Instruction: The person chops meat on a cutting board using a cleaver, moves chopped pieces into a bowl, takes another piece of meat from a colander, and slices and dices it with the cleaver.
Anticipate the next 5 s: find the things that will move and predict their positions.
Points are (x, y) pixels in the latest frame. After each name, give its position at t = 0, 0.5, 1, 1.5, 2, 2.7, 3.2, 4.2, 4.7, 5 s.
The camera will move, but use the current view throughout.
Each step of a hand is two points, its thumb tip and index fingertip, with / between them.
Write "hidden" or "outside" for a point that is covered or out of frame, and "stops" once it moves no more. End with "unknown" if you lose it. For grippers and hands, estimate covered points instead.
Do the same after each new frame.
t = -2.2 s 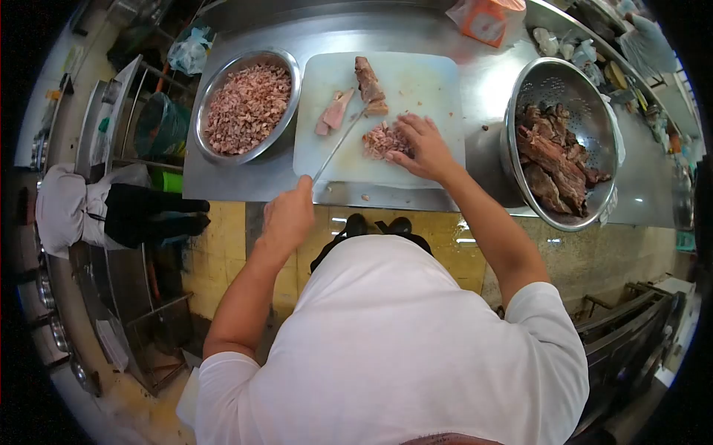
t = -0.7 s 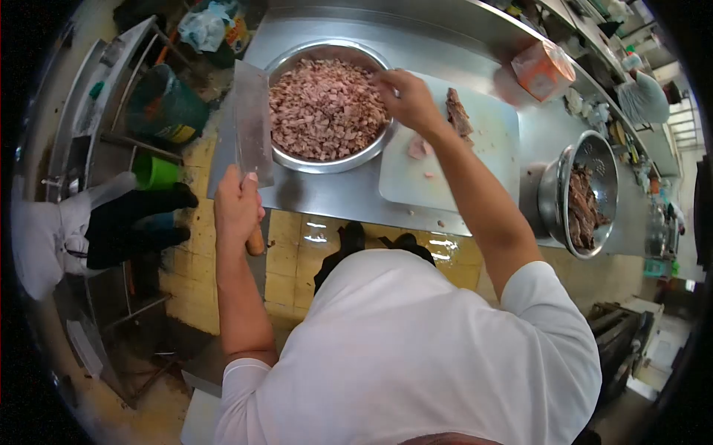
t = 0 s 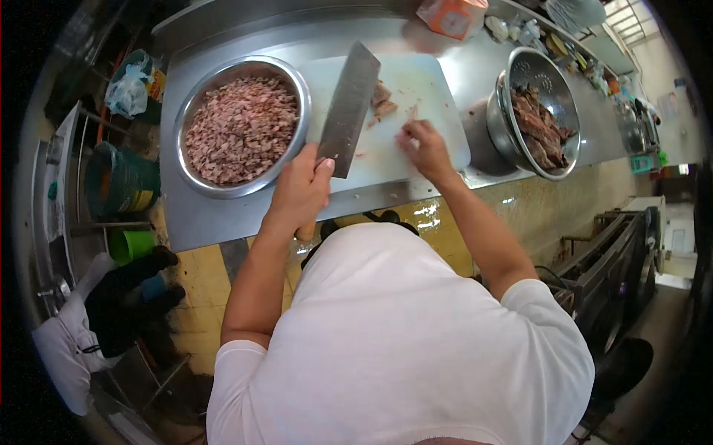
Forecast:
steel cleaver with wooden handle: (349, 111) (414, 130) (425, 126) (422, 132) (332, 88) (370, 118) (429, 132) (436, 134) (440, 126) (407, 104)
pink meat slice: (405, 138) (411, 139) (414, 139) (420, 139) (430, 129) stops
narrow pink meat slice: (352, 122) (352, 122) (352, 122) (352, 122) (352, 122) (439, 109) (438, 144) (431, 145) (431, 146) (424, 133)
left hand: (329, 161)/(329, 164) (388, 172)/(378, 171) (392, 173)/(391, 163) (398, 175)/(390, 169) (326, 139)/(325, 136) (358, 164)/(348, 167) (404, 170)/(393, 168) (406, 183)/(400, 171) (413, 162)/(405, 157) (390, 142)/(381, 141)
right hand: (398, 138)/(403, 128) (419, 142)/(418, 131) (421, 138)/(423, 130) (422, 139)/(424, 135) (377, 126)/(368, 119) (435, 114)/(435, 103) (449, 142)/(446, 128) (440, 137)/(440, 133) (439, 138)/(438, 133) (428, 138)/(426, 130)

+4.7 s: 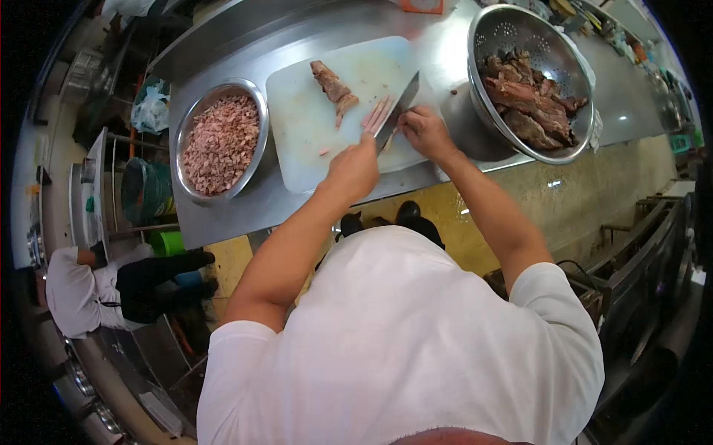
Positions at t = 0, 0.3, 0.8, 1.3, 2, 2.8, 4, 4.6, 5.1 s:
steel cleaver with wooden handle: (396, 115) (340, 101) (269, 134) (321, 126) (369, 142) (399, 119) (395, 120) (395, 119) (311, 128)
narrow pink meat slice: (390, 138) (379, 125) hidden hidden hidden hidden hidden hidden hidden
left hand: (368, 157)/(360, 153) (326, 143)/(320, 143) (270, 175)/(270, 177) (309, 171)/(304, 173) (341, 187)/(331, 182) (364, 158)/(360, 153) (355, 166)/(352, 159) (365, 152)/(356, 151) (297, 165)/(289, 170)
right hand: (404, 126)/(401, 121) (391, 129)/(386, 120) (350, 113)/(335, 103) (399, 121)/(388, 113) (407, 132)/(407, 126) (407, 132)/(407, 125) (409, 129)/(409, 124) (409, 130)/(410, 128) (388, 141)/(365, 99)

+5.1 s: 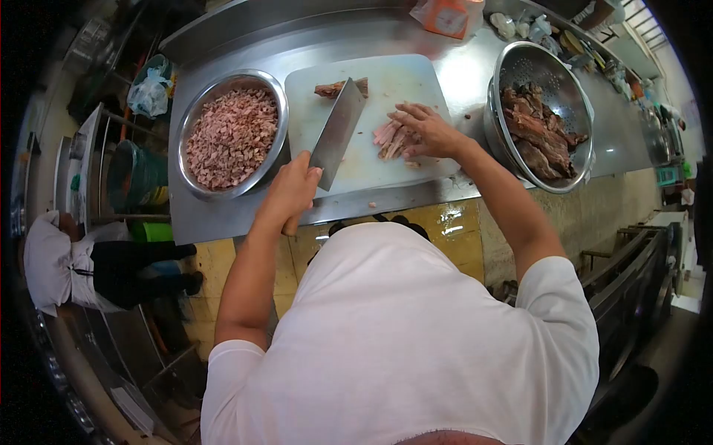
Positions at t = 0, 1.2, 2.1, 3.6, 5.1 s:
steel cleaver with wooden handle: (338, 133) (334, 129) (373, 118) (386, 112) (386, 115)
bunch of cut meat strips: (394, 138) (376, 127) (374, 133) stops
left hand: (318, 170)/(309, 173) (320, 185)/(313, 182) (346, 173)/(344, 165) (353, 164)/(352, 155) (351, 165)/(350, 155)
right hand: (406, 156)/(389, 113) (367, 142)/(384, 115) (375, 130)/(373, 118) (379, 130)/(382, 122) (382, 133)/(387, 125)

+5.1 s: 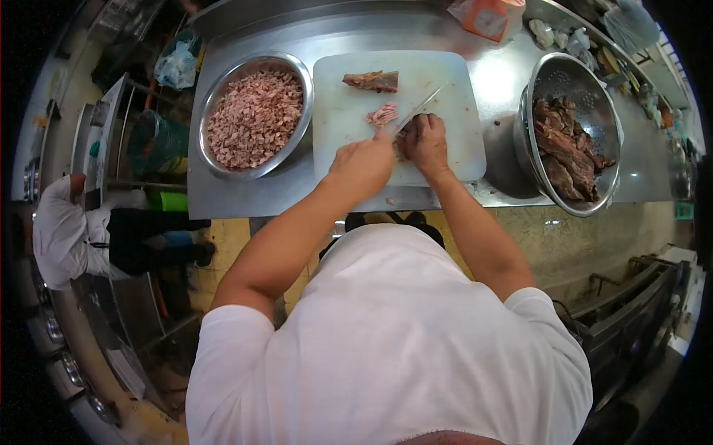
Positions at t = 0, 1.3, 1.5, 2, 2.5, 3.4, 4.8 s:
steel cleaver with wooden handle: (413, 113) (424, 121) (416, 130) (429, 116) (423, 125) (433, 117) (439, 121)
left hand: (373, 161)/(373, 150) (379, 167)/(380, 157) (373, 172)/(375, 163) (387, 161)/(386, 150) (378, 176)/(380, 163) (391, 153)/(390, 143) (388, 163)/(391, 149)
right hand: (408, 130)/(414, 122) (410, 150)/(412, 139) (412, 150)/(415, 139) (411, 149)/(412, 139) (414, 153)/(414, 143) (415, 153)/(419, 144) (424, 155)/(426, 144)

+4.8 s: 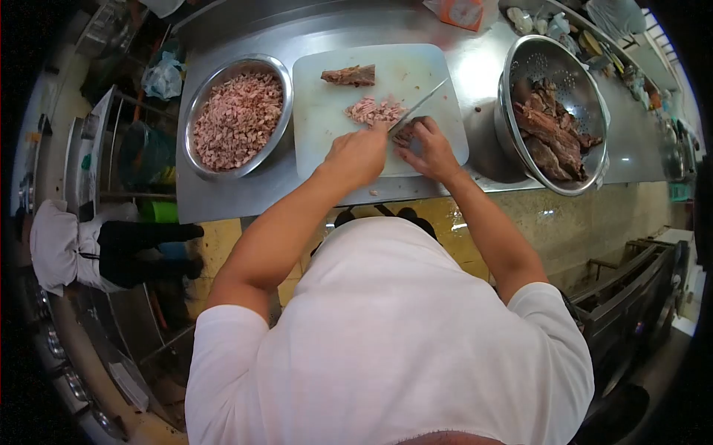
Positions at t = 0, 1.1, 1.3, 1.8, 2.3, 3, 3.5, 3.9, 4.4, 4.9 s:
steel cleaver with wooden handle: (416, 108) (424, 115) (421, 123) (359, 123) (361, 137) (185, 135) (184, 127) (287, 112) (348, 120) (372, 98)
browned meat chunk: (350, 76) (350, 76) (350, 76) (350, 76) (350, 76) (350, 76) (350, 81) (382, 120) (373, 122) (372, 122)
bunch of cut meat strips: (381, 113) (384, 117) (384, 117) (384, 123) (373, 123) (218, 117) hidden hidden hidden hidden
left hand: (366, 152)/(369, 139) (376, 161)/(377, 149) (378, 164)/(376, 156) (328, 170)/(323, 169) (358, 173)/(357, 175) (194, 168)/(196, 175) (191, 164)/(196, 166) (268, 157)/(270, 160) (321, 164)/(311, 163) (345, 135)/(335, 134)
right hand: (404, 143)/(405, 132) (410, 147)/(412, 142) (411, 146)/(413, 142) (380, 155)/(404, 94) (364, 129)/(373, 102) (213, 116)/(212, 105) (345, 88)/(351, 82) (390, 103)/(395, 97) (387, 117)/(384, 108) (389, 114)/(385, 107)

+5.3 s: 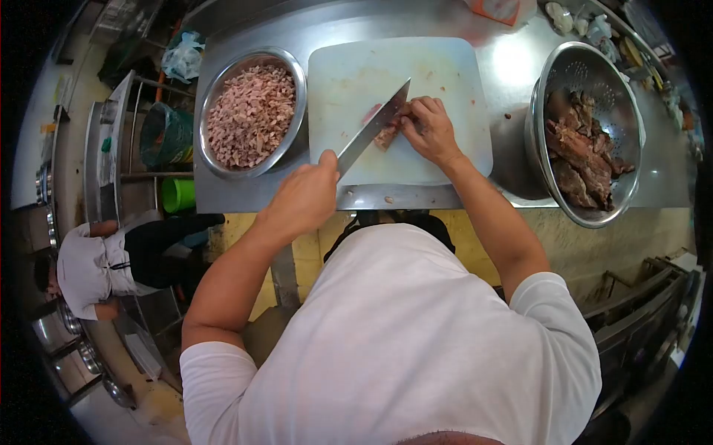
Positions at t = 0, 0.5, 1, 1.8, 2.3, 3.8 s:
steel cleaver with wooden handle: (372, 128) (372, 135) (373, 130) (388, 115) (378, 129) (376, 126)
left hand: (338, 176)/(323, 175) (341, 180)/(330, 177) (339, 175)/(326, 174) (354, 158)/(344, 154) (351, 170)/(341, 166) (350, 175)/(339, 172)

